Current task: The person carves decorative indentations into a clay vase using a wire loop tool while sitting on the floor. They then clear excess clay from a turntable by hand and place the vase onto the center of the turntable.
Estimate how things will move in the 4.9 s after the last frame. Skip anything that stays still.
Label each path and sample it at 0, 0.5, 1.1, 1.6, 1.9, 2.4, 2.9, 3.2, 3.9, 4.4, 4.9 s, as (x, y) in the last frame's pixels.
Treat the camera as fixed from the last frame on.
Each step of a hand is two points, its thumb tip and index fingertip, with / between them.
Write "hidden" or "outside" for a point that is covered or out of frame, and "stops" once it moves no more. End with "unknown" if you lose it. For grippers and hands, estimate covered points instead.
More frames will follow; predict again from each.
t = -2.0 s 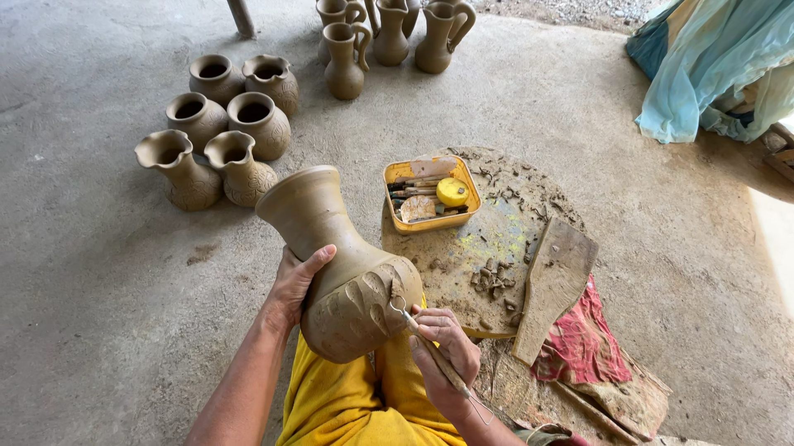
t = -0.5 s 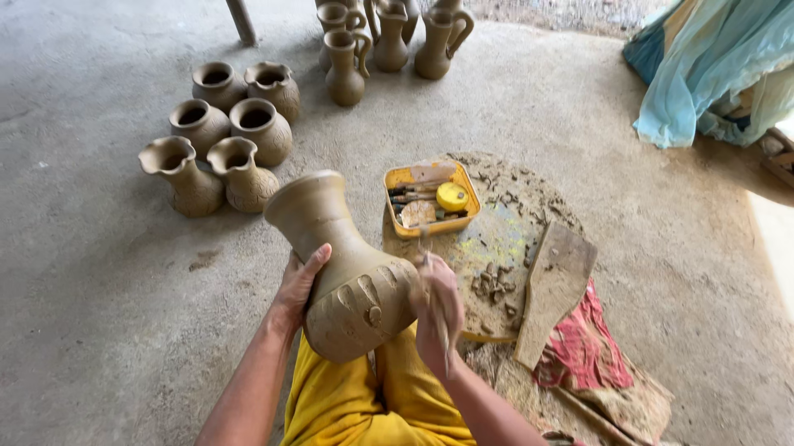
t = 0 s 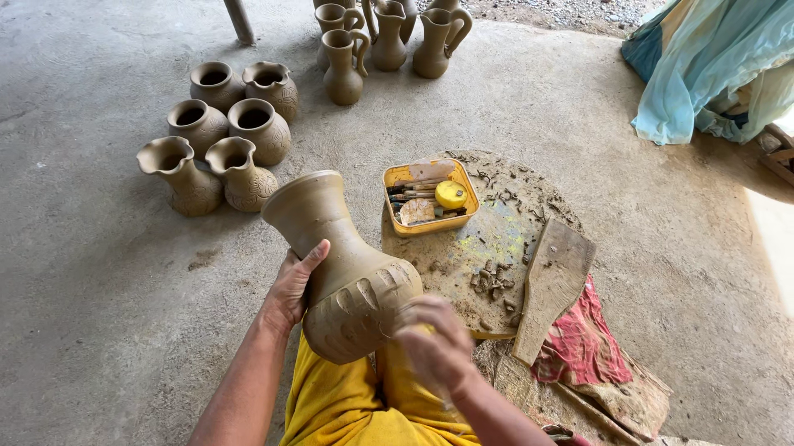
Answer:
wire loop tool: (434, 365) (475, 373) (427, 377) (425, 388) (474, 372) (451, 362) (448, 371) (520, 330) (542, 249) (411, 314) (475, 278)
right hand: (387, 344)/(390, 332) (444, 348)/(439, 342) (406, 357)/(414, 352) (407, 368)/(414, 366) (448, 351)/(451, 353) (425, 344)/(429, 340) (427, 355)/(430, 353) (497, 310)/(494, 313) (535, 247)/(523, 249) (400, 310)/(409, 277) (482, 280)/(493, 251)

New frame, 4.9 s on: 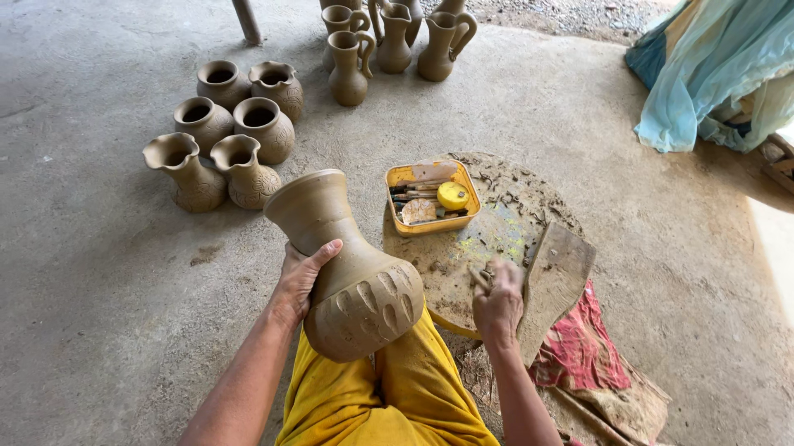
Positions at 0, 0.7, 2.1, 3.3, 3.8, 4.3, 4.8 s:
wire loop tool: (481, 280) (446, 318) (431, 378) (468, 377) (452, 364) (478, 387) (551, 266)
left hand: (341, 244)/(333, 227) (324, 253)/(322, 224) (342, 248)/(330, 228) stops
right hand: (488, 283)/(499, 254) (423, 312)/(437, 277) (405, 356)/(414, 349) (442, 349)/(445, 345) (423, 337)/(426, 331) (450, 357)/(449, 357) (531, 255)/(531, 257)

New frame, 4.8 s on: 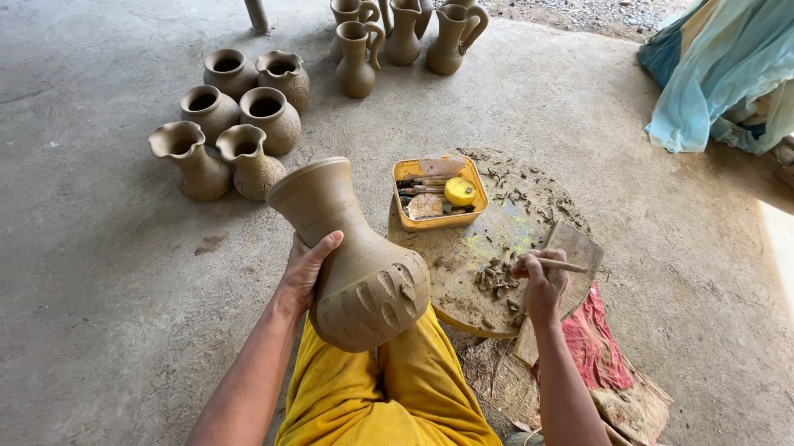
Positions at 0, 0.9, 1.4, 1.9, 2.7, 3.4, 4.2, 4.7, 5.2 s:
wire loop tool: (553, 264) (534, 239) (427, 337) (483, 279) (491, 317) (473, 394) (425, 389) (413, 375) (410, 378)
left hand: (342, 237)/(331, 215) (341, 244)/(323, 221) (339, 240)/(323, 215) (344, 236)/(315, 214) (338, 249)/(324, 222) (348, 226)/(340, 215) (342, 227)/(320, 215) stops
right hand: (534, 253)/(534, 255) (515, 236)/(512, 241) (402, 302)/(408, 281) (462, 283)/(453, 271) (451, 307)/(440, 287) (430, 363)/(429, 347) (398, 363)/(412, 362) (394, 349)/(402, 350) (393, 350)/(400, 354)

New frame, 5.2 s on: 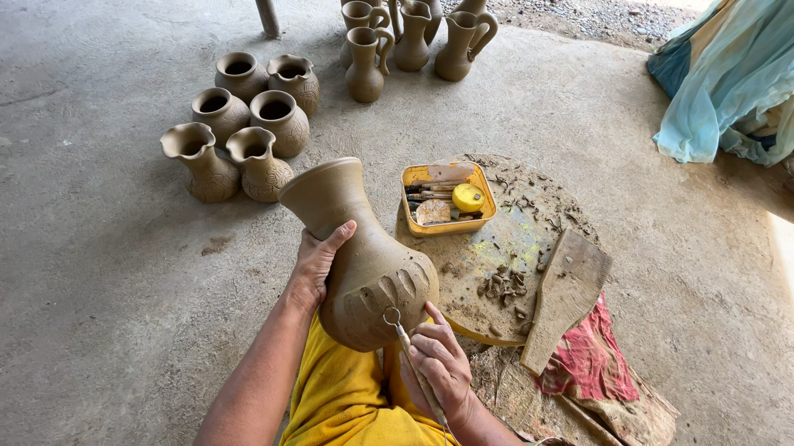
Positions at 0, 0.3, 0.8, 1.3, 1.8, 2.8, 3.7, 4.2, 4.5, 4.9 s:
wire loop tool: (421, 375) (453, 394) (449, 365) (465, 383) (466, 348) (560, 266) (459, 336) (475, 276) (453, 321) (482, 313)
left hand: (353, 226)/(334, 215) (353, 228)/(341, 214) (355, 232)/(340, 216) (352, 227)/(340, 213) (352, 237)/(332, 217) (359, 222)/(350, 213) (355, 227)/(329, 215) (357, 222)/(337, 212) (343, 230)/(344, 217) (358, 228)/(341, 207)
right hand: (403, 348)/(411, 351) (427, 361)/(433, 369) (422, 338)/(435, 340) (442, 362)/(450, 368) (440, 332)/(450, 331) (535, 263)/(539, 268) (448, 308)/(452, 312) (447, 277)/(432, 264) (432, 310)/(440, 284) (462, 303)/(446, 293)

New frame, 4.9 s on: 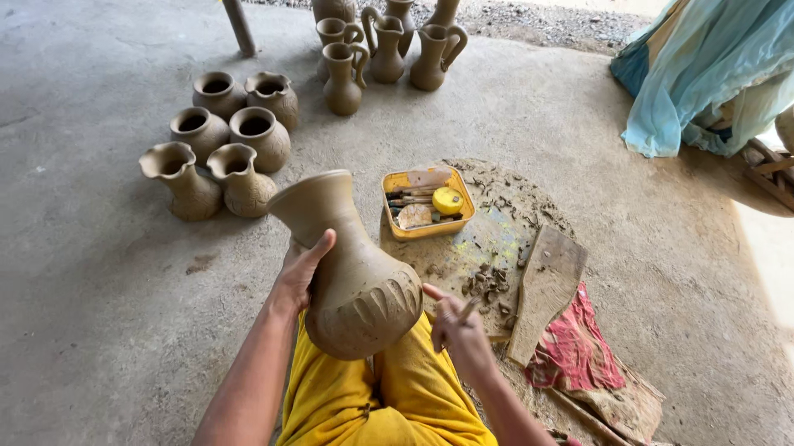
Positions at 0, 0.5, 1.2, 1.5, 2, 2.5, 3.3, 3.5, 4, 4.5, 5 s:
carved clay vase: (346, 266) (344, 266) (343, 268) (342, 264) (340, 267) (339, 267) (347, 265) (351, 272) (369, 276) (356, 278) (357, 292)
wire loop tool: (465, 312) (436, 392) (415, 381) (420, 393) (435, 366) (435, 378) (538, 242) (531, 233) (515, 244) (547, 270) (433, 323)
left hand: (337, 237)/(320, 218) (336, 233)/(328, 221) (336, 235)/(324, 223) (334, 233)/(321, 219) (332, 237)/(315, 222) (331, 234)/(315, 221) (321, 246)/(311, 220) (343, 246)/(319, 221) (375, 292)/(360, 205) (361, 270)/(338, 217) (363, 311)/(347, 239)
right hand: (446, 304)/(430, 296) (413, 371)/(415, 364) (398, 357)/(406, 357) (407, 370)/(413, 374) (416, 342)/(420, 341) (417, 355)/(423, 360) (524, 249)/(520, 251) (519, 247)/(520, 249) (515, 259)/(519, 263) (519, 267)/(523, 267) (422, 302)/(408, 288)

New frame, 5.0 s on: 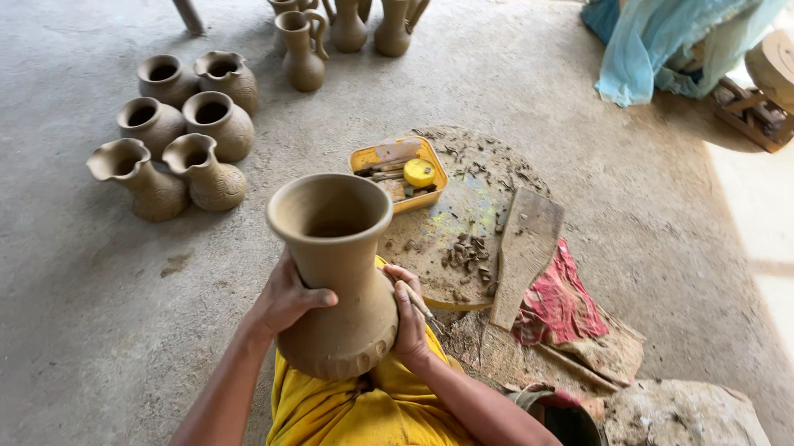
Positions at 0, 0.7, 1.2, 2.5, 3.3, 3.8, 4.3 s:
carved clay vase: (336, 279) (329, 287) (353, 336) (351, 325) stops
wire loop tool: (417, 302) (421, 275) (442, 284) (302, 209) (346, 228) hidden hidden
yellow plastic tool box: (399, 173) (399, 173) (399, 173) (378, 180) (579, 238) outside outside
left hand: (341, 299)/(320, 226) (347, 319)/(329, 295) (339, 372)/(337, 339) (321, 210)/(321, 204) (331, 237)/(340, 239) unknown
right hand: (403, 283)/(389, 270) (400, 267)/(386, 256) (422, 264)/(406, 272) (408, 213)/(406, 213) (594, 306)/(602, 301) outside outside

